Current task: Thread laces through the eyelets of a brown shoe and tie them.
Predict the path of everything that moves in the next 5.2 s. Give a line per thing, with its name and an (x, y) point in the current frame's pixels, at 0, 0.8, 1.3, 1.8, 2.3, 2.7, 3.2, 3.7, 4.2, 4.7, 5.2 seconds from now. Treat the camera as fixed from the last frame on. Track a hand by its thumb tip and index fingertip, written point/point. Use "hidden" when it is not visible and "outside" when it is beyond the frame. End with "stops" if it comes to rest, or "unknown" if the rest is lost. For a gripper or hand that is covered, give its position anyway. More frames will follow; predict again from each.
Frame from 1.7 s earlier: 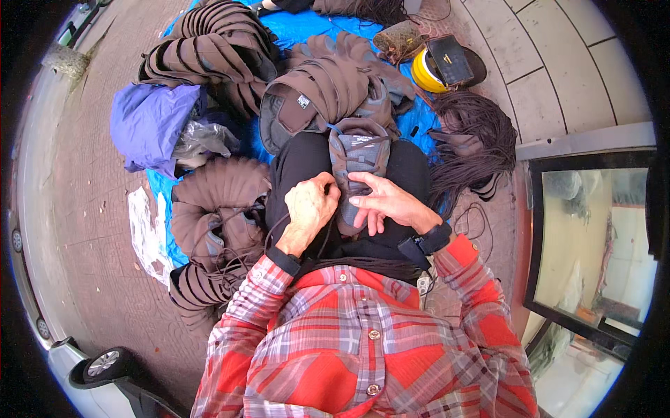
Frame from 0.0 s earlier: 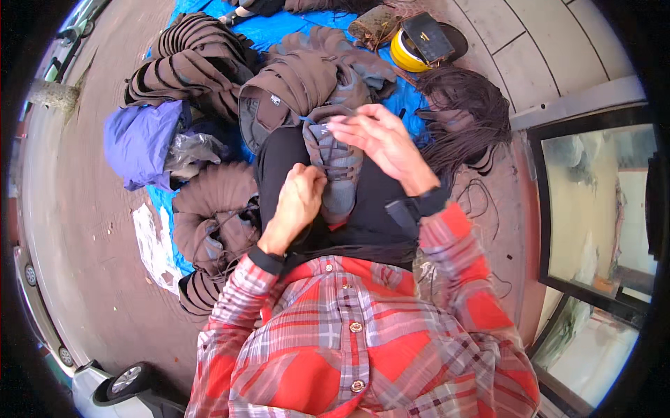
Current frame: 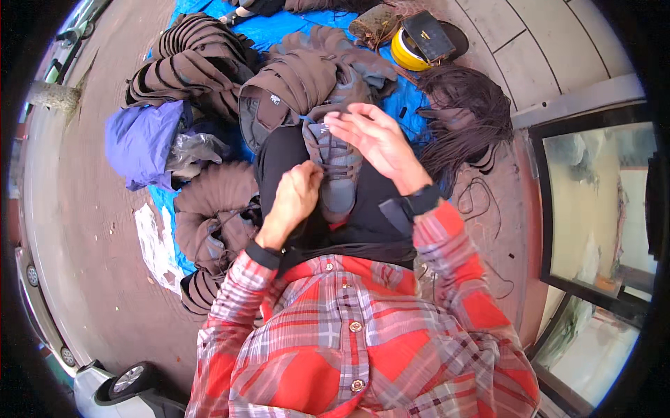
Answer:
dark brown shoelace: (337, 160) (386, 162) (347, 167) (351, 158) (336, 155) (316, 163) (299, 159) (306, 160) (313, 162) (295, 166) (346, 158)
left hand: (318, 175)/(318, 172) (300, 161)/(309, 153) (346, 172)/(344, 156) (340, 167)/(346, 151) (311, 149)/(308, 145) (281, 176)/(286, 177) (178, 178)/(178, 179) (188, 183)/(189, 184) (190, 185)/(192, 187) (121, 205)/(119, 204) (331, 162)/(328, 156)
right hand: (359, 110)/(352, 107) (551, 155)/(549, 156) (364, 165)/(364, 160) (366, 160)/(365, 147) (363, 160)/(361, 151) (346, 169)/(350, 164) (359, 172)/(359, 159) (361, 173)/(366, 169) (378, 161)/(379, 156) (359, 146)/(357, 144) (362, 168)/(367, 160)

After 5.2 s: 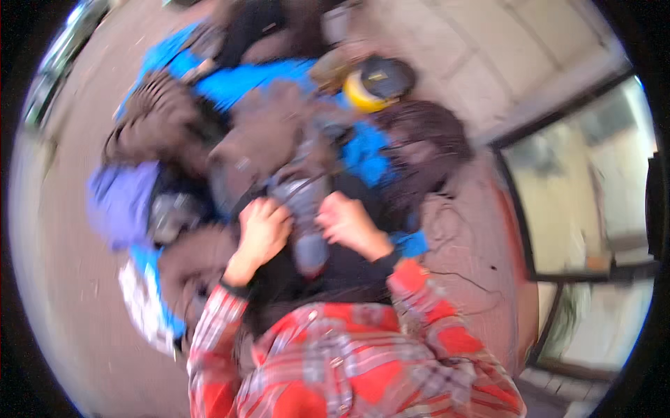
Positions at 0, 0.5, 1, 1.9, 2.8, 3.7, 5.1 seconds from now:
brown and grey shoe upper: (305, 219) (286, 192) (286, 219) (299, 220) (303, 222) (297, 220) (292, 222)
dark brown shoelace: (304, 217) hidden hidden (288, 233) (296, 225) (302, 212) (291, 223)
left hand: (291, 223)/(287, 218) (208, 218)/(208, 217) (165, 248)/(162, 236) (276, 224)/(272, 224) (279, 223)/(276, 223) (275, 241)/(274, 236) (264, 224)/(264, 219)
right hand: (320, 224)/(323, 215) (273, 227)/(281, 233) (248, 296)/(255, 294) (288, 226)/(285, 210) (296, 213)/(299, 213) (404, 126)/(401, 123) (316, 213)/(311, 211)

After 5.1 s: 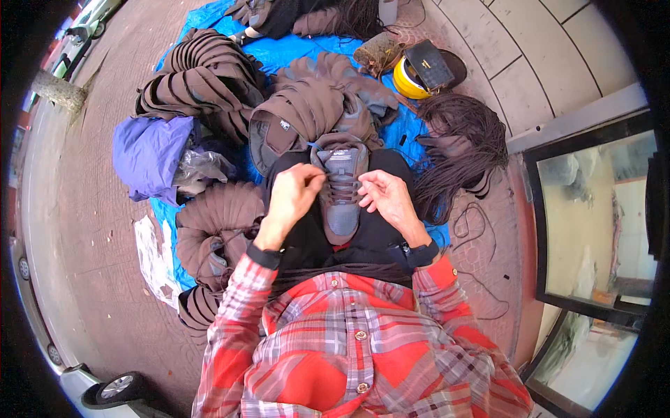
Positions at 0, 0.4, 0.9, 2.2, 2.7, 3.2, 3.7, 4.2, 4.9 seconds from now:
dark brown shoelace: (340, 186) (342, 186) (342, 186) (364, 177) (344, 182) (354, 176) (392, 179) (372, 201) (356, 191)
left hand: (314, 181)/(314, 176) (329, 175)/(326, 170) (334, 174)/(334, 171) (325, 175)/(332, 156) (326, 166)/(330, 158) (335, 180)/(337, 180) (371, 176)/(369, 167) (396, 227)/(399, 224) (350, 167)/(349, 162)
right hand: (367, 182)/(361, 180) (367, 191)/(362, 188) (367, 191)/(362, 188) (432, 176)/(431, 169) (368, 182)/(375, 182) (378, 172)/(391, 175) (437, 192)/(444, 193) (446, 163)/(443, 157) (372, 179)/(373, 173)

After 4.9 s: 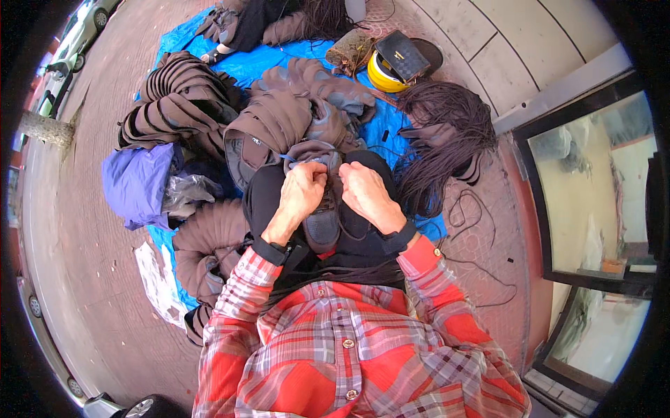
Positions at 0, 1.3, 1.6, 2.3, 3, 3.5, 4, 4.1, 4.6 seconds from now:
brown and grey shoe upper: (318, 196) (314, 198) (310, 196) (291, 211) (289, 219) (321, 205) hidden hidden hidden
dark brown shoelace: (333, 199) (306, 180) (305, 185) (295, 179) (293, 173) hidden hidden hidden hidden
left hand: (323, 175)/(323, 170) (245, 162)/(250, 161) (228, 120)/(241, 119) (275, 111)/(289, 114) (281, 136)/(303, 126) (318, 153)/(324, 159) (322, 171)/(320, 179) (306, 157)/(310, 159) (306, 160)/(311, 167)
right hand: (348, 184)/(347, 178) (338, 180)/(337, 178) (282, 152)/(285, 152) (289, 94)/(291, 96) (272, 112)/(275, 108) (324, 153)/(317, 138) (325, 151)/(327, 171) (312, 145)/(303, 150) (305, 172)/(300, 164)

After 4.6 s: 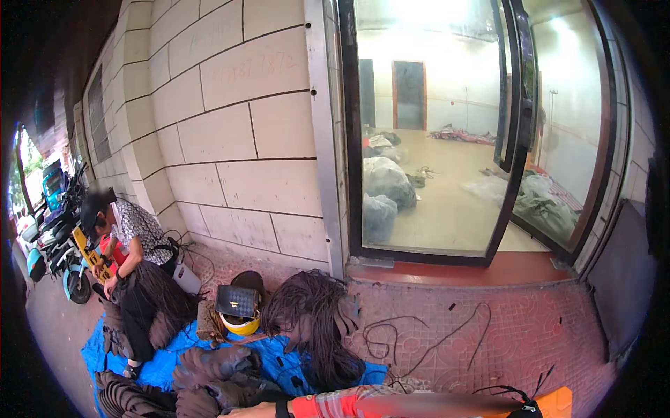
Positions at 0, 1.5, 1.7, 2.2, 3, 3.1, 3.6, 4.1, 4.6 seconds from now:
dark brown shoelace: hidden outside outside (244, 417) (253, 414) (253, 414) (255, 409) outside hidden
left hand: outside outside outside outside (238, 416)/(239, 415) (241, 417)/(243, 417) outside outside outside
right hand: outside outside outside outside (241, 411)/(231, 402) (242, 412)/(231, 402) (240, 404)/(242, 391) (236, 416)/(240, 400) outside

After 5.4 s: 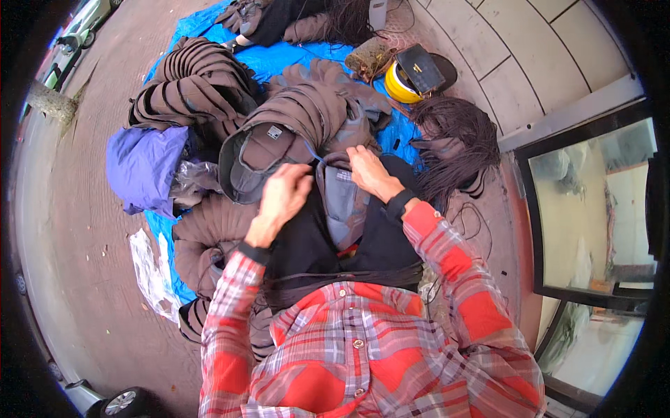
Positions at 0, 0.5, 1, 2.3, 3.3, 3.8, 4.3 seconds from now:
dark brown shoelace: hidden hidden hidden (296, 231) (382, 243) stops
left hand: (304, 176)/(299, 159) (328, 184)/(329, 167) (343, 181)/(343, 170) (180, 217)/(182, 221) (304, 281)/(300, 281) (306, 286)/(305, 282) (351, 254)/(353, 244)
right hand: (354, 166)/(353, 155) (358, 171)/(352, 151) (369, 183)/(359, 155) (414, 231)/(415, 231) (437, 181)/(434, 175) (414, 208)/(410, 217) (406, 211)/(408, 208)

